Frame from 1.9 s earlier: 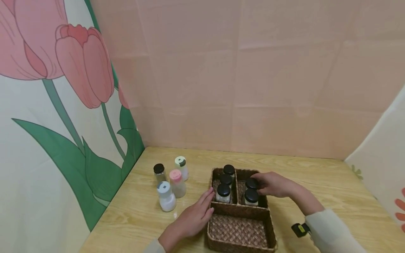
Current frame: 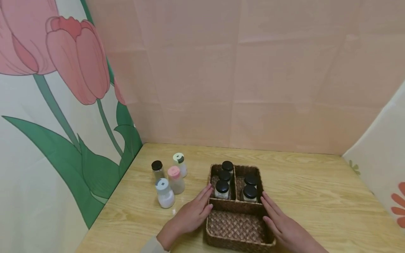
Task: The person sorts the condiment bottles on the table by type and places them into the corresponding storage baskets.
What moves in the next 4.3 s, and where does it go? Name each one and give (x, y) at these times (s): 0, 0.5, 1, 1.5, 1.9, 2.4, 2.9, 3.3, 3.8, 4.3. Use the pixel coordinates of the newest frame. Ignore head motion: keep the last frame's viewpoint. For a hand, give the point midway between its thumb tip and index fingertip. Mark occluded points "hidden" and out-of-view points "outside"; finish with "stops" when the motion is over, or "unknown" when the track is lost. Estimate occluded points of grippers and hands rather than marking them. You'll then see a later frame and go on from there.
left hand: (223, 195) (219, 193) (202, 190) (185, 185) (176, 185) (174, 185) (174, 186) (175, 187) (176, 189) (177, 190)

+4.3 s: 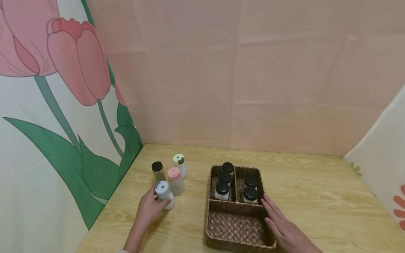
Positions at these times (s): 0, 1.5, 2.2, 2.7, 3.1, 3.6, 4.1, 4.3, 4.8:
blue-capped shaker bottle: (165, 195) (194, 195) (215, 197) (232, 204) (240, 209) (252, 215) (257, 220) (258, 221) (259, 223)
left hand: (177, 192) (208, 193) (230, 194) (246, 202) (255, 207) (266, 214) (272, 219) stops

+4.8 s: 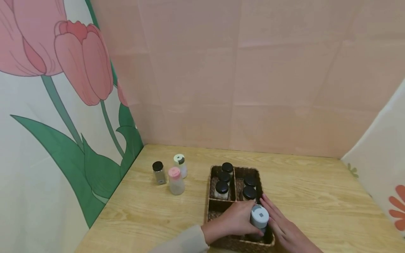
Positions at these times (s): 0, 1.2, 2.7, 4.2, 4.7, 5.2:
left hand: (272, 220) (238, 192) (186, 175) (186, 179) (185, 178) (189, 177)

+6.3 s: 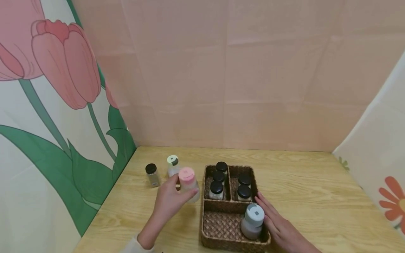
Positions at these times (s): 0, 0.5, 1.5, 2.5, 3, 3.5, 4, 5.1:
pink-capped shaker bottle: (189, 185) (198, 191) (222, 205) (231, 211) (233, 214) (233, 219) (234, 221) (231, 221)
left hand: (203, 182) (213, 188) (238, 202) (247, 209) (248, 214) (248, 218) (248, 220) (241, 212)

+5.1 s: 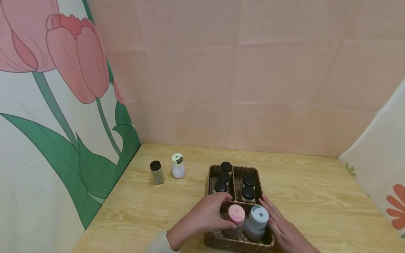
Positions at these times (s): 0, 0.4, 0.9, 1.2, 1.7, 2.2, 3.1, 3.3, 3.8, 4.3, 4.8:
left hand: (245, 212) (232, 196) (218, 186) (208, 178) (200, 174) (191, 168) (188, 161) stops

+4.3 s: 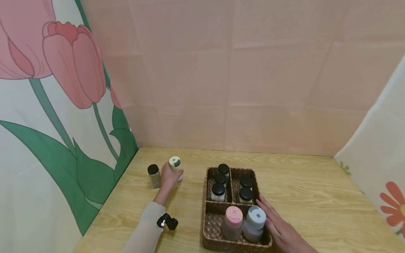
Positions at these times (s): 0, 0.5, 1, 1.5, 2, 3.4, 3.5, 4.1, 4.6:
green-capped shaker bottle: (176, 168) (176, 168) (179, 166) (183, 169) (191, 178) (210, 203) (211, 204) (215, 206) (217, 208)
left hand: (186, 166) (186, 165) (190, 164) (195, 167) (202, 174) (223, 200) (224, 201) (230, 205) (231, 208)

